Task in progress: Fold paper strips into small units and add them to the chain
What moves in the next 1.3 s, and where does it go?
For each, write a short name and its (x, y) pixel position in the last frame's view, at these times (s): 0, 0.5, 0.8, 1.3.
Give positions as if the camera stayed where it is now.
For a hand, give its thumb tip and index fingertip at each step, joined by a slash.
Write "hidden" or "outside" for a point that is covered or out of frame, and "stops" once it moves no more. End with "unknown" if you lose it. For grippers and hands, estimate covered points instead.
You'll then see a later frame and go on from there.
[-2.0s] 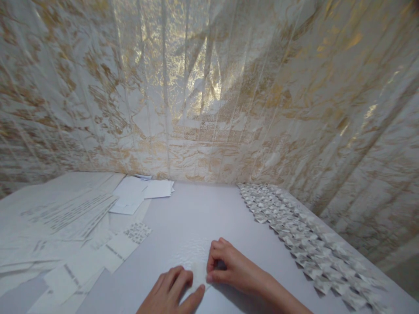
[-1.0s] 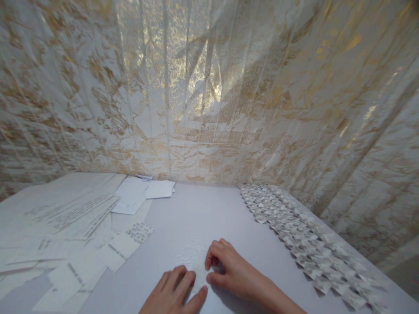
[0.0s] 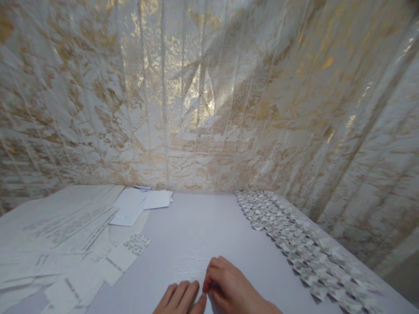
right hand: (217, 291)/(204, 293) (202, 294)/(207, 299) (202, 299)/(210, 307) (198, 313)/outside

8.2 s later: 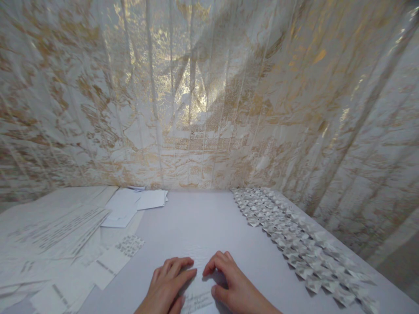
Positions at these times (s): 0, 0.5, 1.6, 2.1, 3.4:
small white printed paper piece: (198, 296) (197, 285) (197, 282) stops
left hand: (176, 299)/(200, 274) (194, 286)/(189, 288) (192, 280)/(189, 289) (191, 279)/(190, 283) (192, 272)/(192, 285)
right hand: (223, 296)/(206, 281) (200, 298)/(204, 290) (207, 280)/(206, 281) (206, 279)/(206, 280) (208, 285)/(201, 280)

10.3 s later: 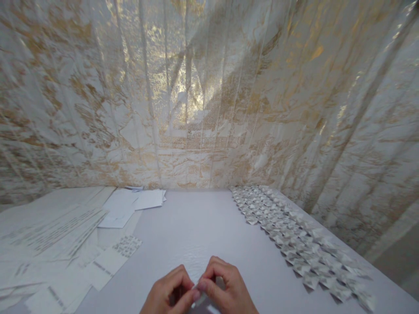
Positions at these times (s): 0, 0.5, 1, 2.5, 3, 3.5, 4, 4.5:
small white printed paper piece: (196, 291) (196, 287) (198, 275) (194, 286) (195, 286) (195, 287) (196, 282) (194, 281)
right hand: (195, 279)/(202, 295) (193, 284)/(201, 295) (201, 279)/(195, 267) (196, 286)/(195, 288) (200, 274)/(198, 277) (197, 280)/(198, 276) (206, 275)/(197, 266) (203, 275)/(196, 266)

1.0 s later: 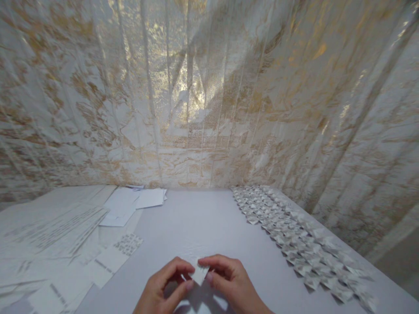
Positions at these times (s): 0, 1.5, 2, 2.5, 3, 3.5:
small white printed paper piece: (199, 274) (194, 285) (195, 285) (196, 286) (197, 281) (195, 280)
left hand: (192, 278)/(193, 282) (192, 283)/(191, 292) (190, 276)/(189, 284) (187, 279)/(191, 277) (187, 281)/(198, 271) (188, 280)/(198, 271)
right hand: (202, 278)/(195, 266) (196, 285)/(196, 287) (201, 273)/(199, 276) (198, 279)/(199, 275) (207, 274)/(197, 265) (203, 274)/(197, 265)

